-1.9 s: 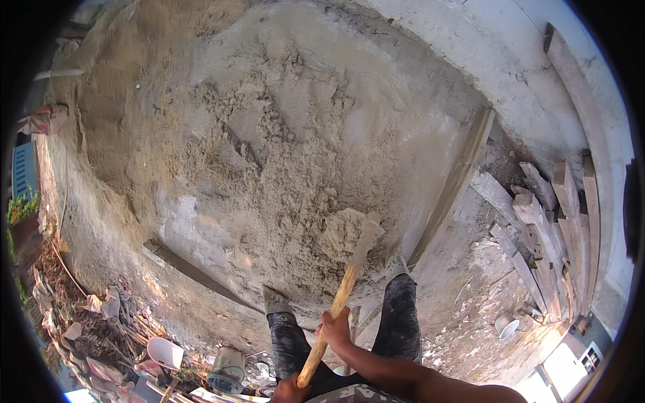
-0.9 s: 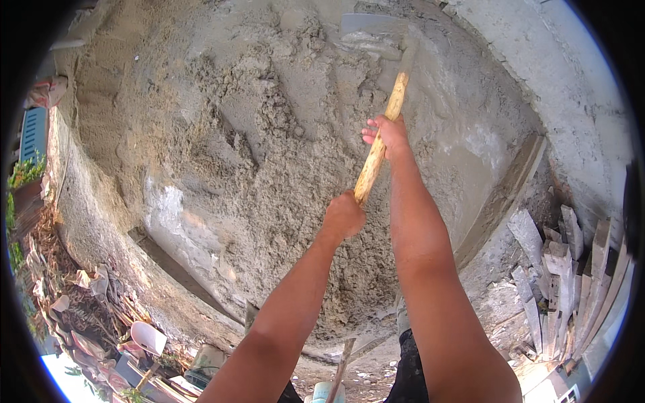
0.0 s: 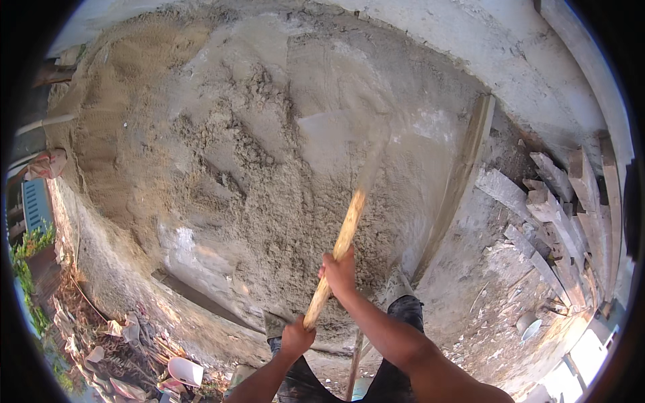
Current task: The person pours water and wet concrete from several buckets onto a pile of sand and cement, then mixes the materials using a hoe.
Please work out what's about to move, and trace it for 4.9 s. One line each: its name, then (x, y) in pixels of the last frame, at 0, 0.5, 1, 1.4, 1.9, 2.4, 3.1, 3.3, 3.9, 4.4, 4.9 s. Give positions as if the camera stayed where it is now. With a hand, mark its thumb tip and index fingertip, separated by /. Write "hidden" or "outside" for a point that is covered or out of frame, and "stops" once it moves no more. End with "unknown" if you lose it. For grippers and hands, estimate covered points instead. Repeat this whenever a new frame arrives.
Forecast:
hoe with a pale wooden handle: (352, 217) (390, 131) (362, 294) (382, 290) (447, 191) (375, 314) (395, 171) (370, 173) (323, 355) (478, 161) (425, 239)
left hand: (314, 328)/(306, 322) (382, 228)/(377, 223) (305, 376)/(301, 368) (308, 370)/(303, 363) (401, 263)/(399, 257) (319, 382)/(316, 376) (344, 269)/(338, 259) (337, 260)/(334, 254) outside (466, 259)/(456, 249) (413, 329)/(404, 315)
right hand: (327, 253)/(338, 247) (384, 152)/(394, 154) (336, 314)/(346, 314) (349, 315)/(361, 311) (432, 200)/(430, 207) (355, 321)/(356, 324) (375, 188)/(378, 192) (359, 187)/(361, 193) (299, 374)/(312, 369) (467, 177)/(477, 177) (415, 245)/(419, 248)

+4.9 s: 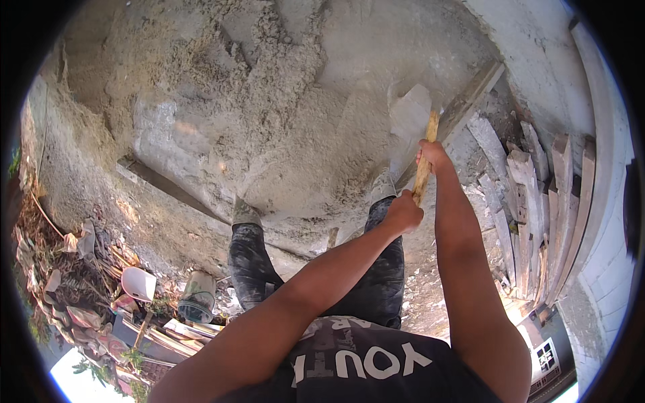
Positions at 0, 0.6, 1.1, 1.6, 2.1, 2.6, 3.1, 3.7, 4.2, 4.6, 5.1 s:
hoe with a pale wooden handle: (431, 131) (399, 204) (500, 216) (461, 248) (512, 167) (545, 46) hidden outside hidden outside (308, 5)
left hand: (413, 209)/(403, 196) (334, 307)/(324, 287) (320, 221)/(302, 216) (444, 163)/(427, 156) (329, 189)/(329, 181) (331, 13)/(322, 17) (396, 142)/(396, 143) (457, 99)/(442, 106) unknown
right hand: (417, 139)/(418, 144) (378, 188)/(377, 191) (487, 233)/(488, 235) (452, 257)/(451, 261) (498, 236)/(497, 239) (539, 79)/(544, 86) unknown

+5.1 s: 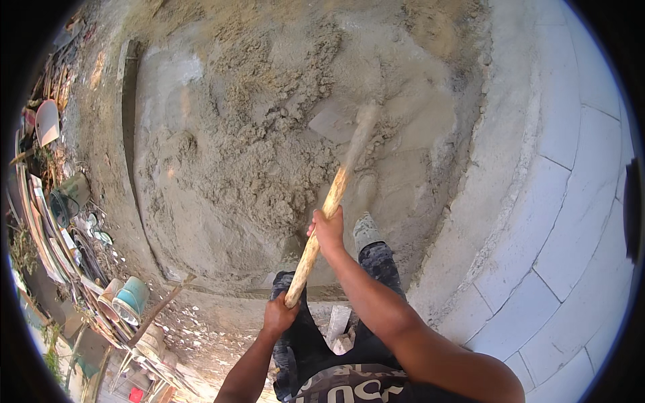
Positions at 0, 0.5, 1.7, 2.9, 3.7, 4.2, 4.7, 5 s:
hoe with a pale wooden handle: (335, 192) (405, 65) (412, 100) (232, 266) (420, 136) (279, 229) (260, 252) (377, 102)
left hand: (300, 300)/(290, 298) (386, 157)/(379, 154) (395, 214)/(387, 212) (241, 370)/(235, 364) (415, 216)/(409, 215) (267, 318)/(264, 314) (255, 359)/(254, 350) (381, 208)/(377, 204)
right hand: (315, 208)/(324, 204) (392, 73)/(397, 77) (390, 120)/(404, 117) (226, 287)/(231, 286) (408, 144)/(411, 148) (269, 242)/(279, 238) (246, 273)/(259, 270) (376, 119)/(380, 125)

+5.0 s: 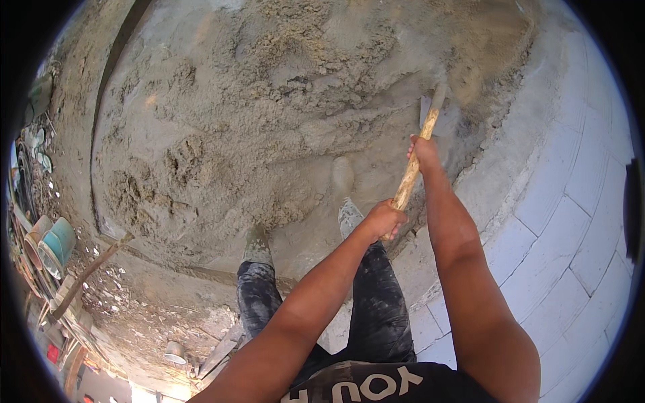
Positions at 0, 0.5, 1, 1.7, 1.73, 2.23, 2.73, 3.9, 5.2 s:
hoe with a pale wooden handle: (428, 126) (311, 155) (191, 295) (433, 239) (429, 238) (263, 237) (302, 215) (468, 74) (425, 25)
left hand: (403, 221)/(397, 215) (283, 253)/(278, 250) (214, 402)/(209, 395) (400, 318)/(397, 308) (397, 316)/(394, 306) (261, 330)/(258, 326) (302, 353)/(290, 340) (419, 175)/(411, 165) (387, 92)/(383, 87)
right hand: (409, 136)/(410, 143) (297, 164)/(301, 168) (179, 316)/(192, 310) (414, 229)/(416, 234) (411, 228)/(413, 232) (255, 244)/(257, 246) (284, 244)/(289, 246) (453, 72)/(455, 76) (411, 36)/(411, 40)

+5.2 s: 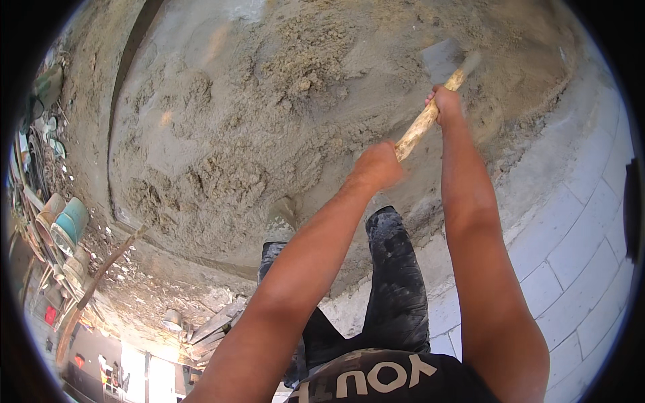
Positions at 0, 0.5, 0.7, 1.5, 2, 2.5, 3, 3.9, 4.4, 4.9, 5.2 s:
hoe with a pale wooden handle: (450, 87) (252, 209) (200, 268) (463, 130) (275, 221) (236, 263) (431, 161) (240, 263) (445, 9) (231, 217) (380, 63)
left hand: (390, 167)/(389, 155) (208, 309)/(207, 302) (190, 369)/(184, 364) (404, 193)/(403, 184) (223, 303)/(223, 297) (257, 367)/(250, 358) (411, 247)/(405, 241) (240, 370)/(233, 361) (379, 129)/(370, 113) (208, 328)/(204, 323) (318, 200)/(312, 187)
right hand: (433, 87)/(432, 91) (239, 215)/(245, 215) (190, 283)/(197, 280) (447, 124)/(445, 127) (260, 222)/(262, 225) (225, 276)/(236, 272) (415, 154)/(417, 159) (222, 285)/(227, 285) (418, 17)/(417, 23) (210, 231)/(223, 225) (360, 76)/(365, 80)

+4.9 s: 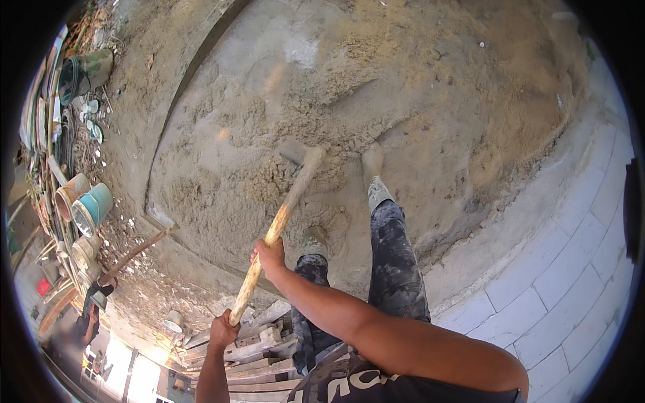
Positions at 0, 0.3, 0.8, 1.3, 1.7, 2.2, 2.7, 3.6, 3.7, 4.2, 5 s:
hoe with a pale wooden handle: (277, 226) (402, 122) (355, 135) (222, 275) (369, 163) (349, 156) (226, 269) (341, 62) (318, 83) (233, 212) (294, 135)
left hand: (240, 318)/(236, 313) (349, 219)/(345, 209) (305, 214)/(306, 205) (212, 364)/(208, 360) (342, 268)/(339, 258) (344, 237)/(340, 234) (233, 361)/(230, 355) (355, 137)/(350, 137) (320, 165)/(314, 165) (245, 332)/(237, 326) (297, 221)/(295, 218)
right hand: (260, 234)/(270, 232) (386, 130)/(390, 133) (345, 140)/(347, 142) (212, 291)/(223, 285) (350, 176)/(357, 177) (347, 165)/(353, 164) (222, 282)/(230, 279) (348, 76)/(354, 78) (317, 98)/(327, 97) (217, 241)/(227, 237) (299, 146)/(310, 142)

